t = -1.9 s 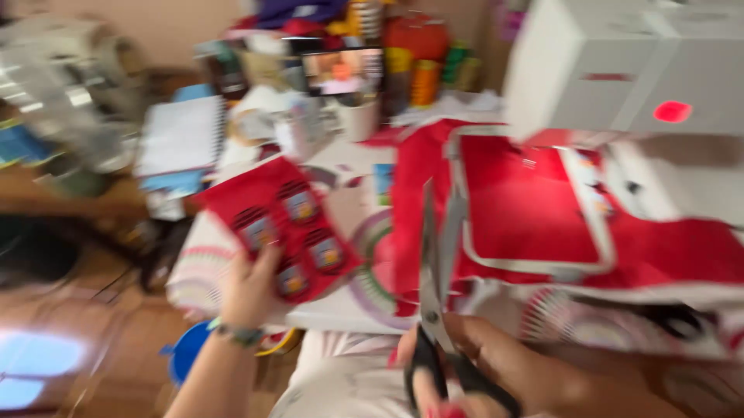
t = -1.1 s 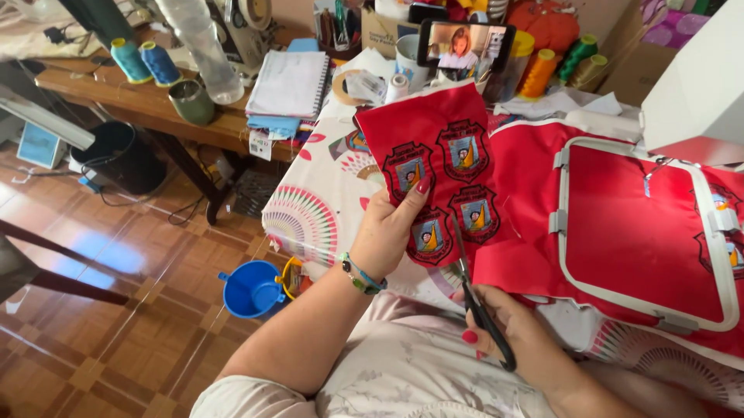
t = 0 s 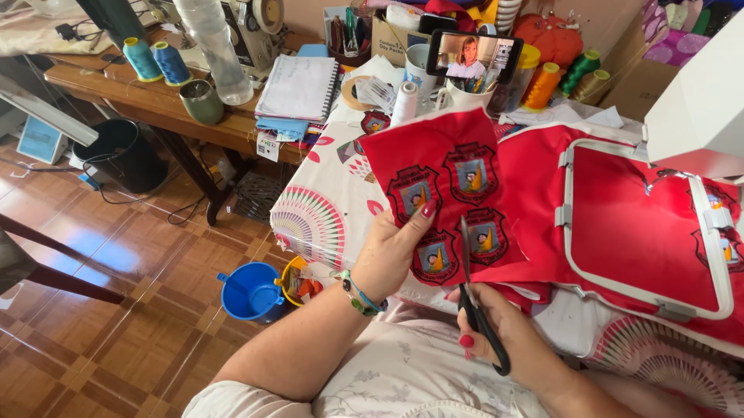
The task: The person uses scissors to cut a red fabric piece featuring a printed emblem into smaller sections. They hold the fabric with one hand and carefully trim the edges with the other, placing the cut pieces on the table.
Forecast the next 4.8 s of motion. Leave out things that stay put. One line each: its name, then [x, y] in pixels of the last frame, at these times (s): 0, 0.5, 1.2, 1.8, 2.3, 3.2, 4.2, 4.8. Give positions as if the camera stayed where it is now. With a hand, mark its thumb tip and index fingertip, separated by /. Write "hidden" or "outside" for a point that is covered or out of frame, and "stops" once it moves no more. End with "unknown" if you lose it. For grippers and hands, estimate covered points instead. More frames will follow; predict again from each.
black-handled scissors: [468, 290] [476, 294] [473, 291] [471, 290] [481, 264] [472, 275] [466, 282] [458, 281]
red fabric piece with several emblems: [442, 195] [453, 204] [475, 227] [481, 226] [471, 234] [460, 242] [451, 252] [436, 259]
left hand: [431, 207]/[449, 197] [443, 217]/[457, 206] [451, 239]/[426, 250] [458, 234]/[426, 242] [451, 237]/[445, 266] [433, 222]/[444, 211] [435, 233]/[447, 227] [427, 246]/[431, 252]
right hand: [455, 332]/[450, 303] [462, 328]/[467, 314] [467, 341]/[477, 336] [466, 340]/[462, 310] [458, 332]/[451, 314] [462, 330]/[456, 319] [451, 322]/[442, 295] [454, 333]/[447, 308]

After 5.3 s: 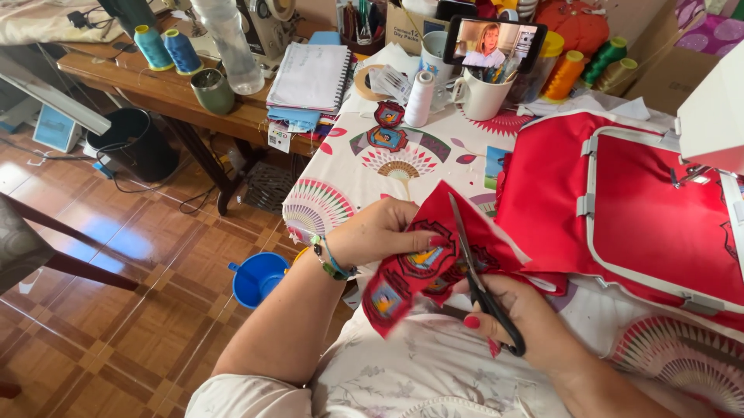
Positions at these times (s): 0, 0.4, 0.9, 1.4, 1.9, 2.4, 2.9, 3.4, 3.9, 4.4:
black-handled scissors: [472, 272] [467, 251] [458, 224] [447, 223] [446, 222] [447, 221] [474, 233] [474, 259] [456, 280] [466, 267]
red fabric piece with several emblems: [442, 250] [435, 230] [432, 225] [421, 220] [421, 223] [420, 222] [397, 166] stops
red emblem patch: hidden hidden hidden hidden hidden hidden [412, 252] [414, 184] [406, 183] [429, 214]
red emblem patch: hidden hidden hidden hidden hidden hidden [383, 250] [464, 208] [475, 155] [515, 185]
left hand: [440, 241]/[436, 250] [438, 207]/[421, 221] [434, 190]/[427, 192] [421, 187]/[415, 190] [419, 191]/[415, 191] [418, 192]/[415, 195] [427, 238]/[432, 240] [399, 170]/[408, 162] [400, 194]/[394, 177] [426, 229]/[418, 204]
right hand: [464, 317]/[457, 295] [456, 283]/[448, 265] [444, 254]/[446, 243] [430, 244]/[436, 238] [431, 241]/[435, 236] [431, 240]/[437, 237] [443, 262]/[458, 224] [459, 302]/[454, 264] [461, 320]/[439, 298] [458, 307]/[450, 282]

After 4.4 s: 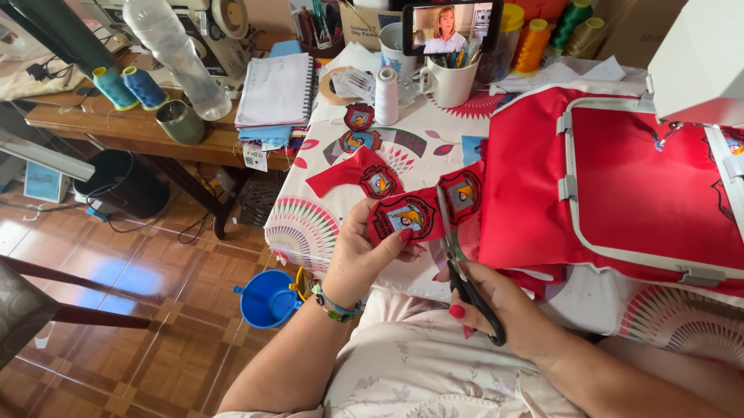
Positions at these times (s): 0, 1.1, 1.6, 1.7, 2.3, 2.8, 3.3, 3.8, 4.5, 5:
black-handled scissors: [453, 265] [444, 269] [444, 275] [443, 275] [446, 274] [445, 273] [444, 272] [445, 271] [439, 262] [437, 259]
red emblem patch: [406, 218] [393, 242] [389, 244] [389, 244] [397, 252] [398, 253] [398, 253] [402, 259] [399, 244] [397, 247]
red emblem patch: [463, 193] [432, 215] [435, 226] stops
left hand: [405, 234]/[394, 209] [404, 225]/[393, 232] [401, 228]/[387, 233] [401, 229]/[387, 233] [409, 237]/[396, 243] [409, 239]/[398, 243] [408, 239]/[399, 240] [414, 245]/[405, 247] [409, 232]/[402, 231] [413, 234]/[404, 236]
right hand: [450, 308]/[441, 282] [451, 319]/[437, 292] [447, 321]/[439, 305] [447, 321]/[436, 304] [448, 323]/[439, 301] [448, 319]/[439, 302] [446, 321]/[439, 305] [446, 318]/[436, 294] [436, 298]/[436, 293] [432, 291]/[429, 285]

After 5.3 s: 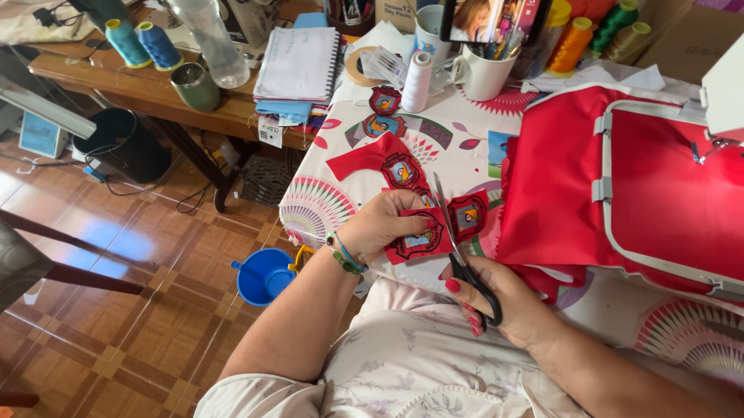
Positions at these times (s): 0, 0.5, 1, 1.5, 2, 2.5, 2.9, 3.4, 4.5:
black-handled scissors: [455, 252] [453, 247] [467, 251] [544, 246] [506, 275] [547, 262] [550, 259] [489, 295] [465, 285]
red emblem patch: [416, 236] [414, 241] [412, 222] [456, 280] [460, 278] [463, 308] [466, 299] [424, 264] [422, 256]
left hand: [432, 224]/[425, 223] [432, 232]/[427, 231] [423, 206]/[422, 207] [452, 313]/[463, 271] [471, 292]/[472, 269] [477, 318]/[477, 287] [488, 300]/[482, 284] [433, 259]/[439, 245] [433, 251]/[430, 246]
right hand: [447, 282]/[449, 283] [451, 281]/[446, 282] [459, 287]/[453, 272] [486, 285]/[506, 249] [462, 321]/[480, 286] [490, 302]/[511, 271] [492, 291]/[514, 265] [480, 345]/[463, 304] [458, 336]/[454, 308]

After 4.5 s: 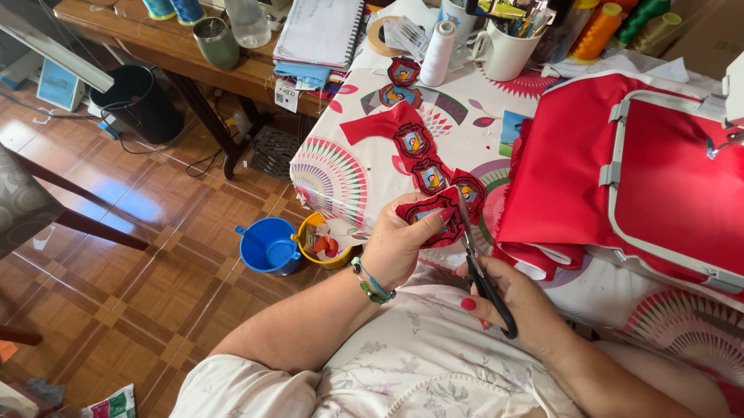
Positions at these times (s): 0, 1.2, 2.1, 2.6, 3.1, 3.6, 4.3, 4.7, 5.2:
red emblem patch: [434, 218] [430, 218] [435, 223] [439, 223] [444, 226] [447, 233] [451, 235] [458, 240] [455, 233]
left hand: [445, 214]/[443, 209] [442, 212]/[442, 208] [448, 218]/[449, 212] [451, 219]/[448, 213] [458, 221]/[455, 218] [459, 228]/[457, 222] [460, 230]/[453, 218] [471, 235]/[468, 236] [465, 229]/[471, 223]
right hand: [460, 301]/[458, 275] [459, 299]/[464, 284] [461, 298]/[463, 282] [462, 297]/[464, 278] [462, 293]/[466, 280] [463, 293]/[464, 277] [468, 286]/[467, 282] [473, 288]/[467, 278] [484, 286]/[463, 279]

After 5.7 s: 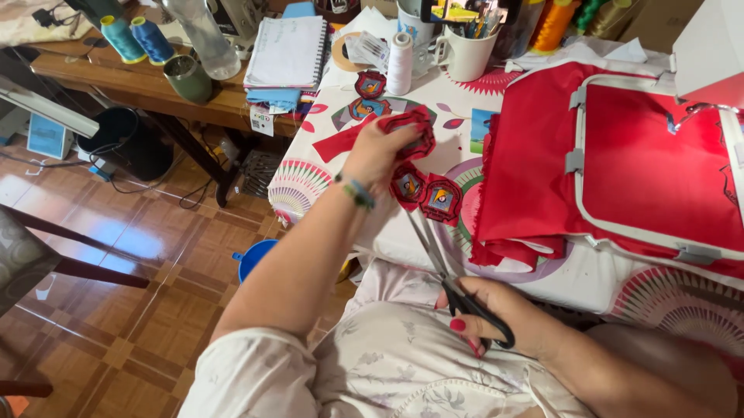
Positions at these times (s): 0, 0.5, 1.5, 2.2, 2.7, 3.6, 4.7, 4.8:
black-handled scissors: [446, 279] [454, 286] [449, 310] [445, 312] [444, 309] [448, 312] [465, 270] [464, 269]
red fabric piece with several emblems: [346, 142] [346, 142] [411, 155] [389, 183] [379, 199] [361, 172] [374, 255] [372, 261]
red emblem patch: [409, 134] [412, 106] [432, 119] stops
left hand: [421, 126]/[420, 120] [415, 98]/[407, 108] [387, 153]/[416, 148] [376, 192]/[390, 164] [373, 205]/[394, 178] [340, 179]/[350, 167] [380, 195]/[388, 201] [384, 200]/[393, 206]
right hand: [448, 322]/[442, 307] [457, 333]/[448, 310] [465, 363]/[448, 332] [463, 366]/[445, 333] [464, 366]/[447, 334] [464, 367]/[448, 335] [462, 322]/[454, 287] [462, 321]/[455, 289]

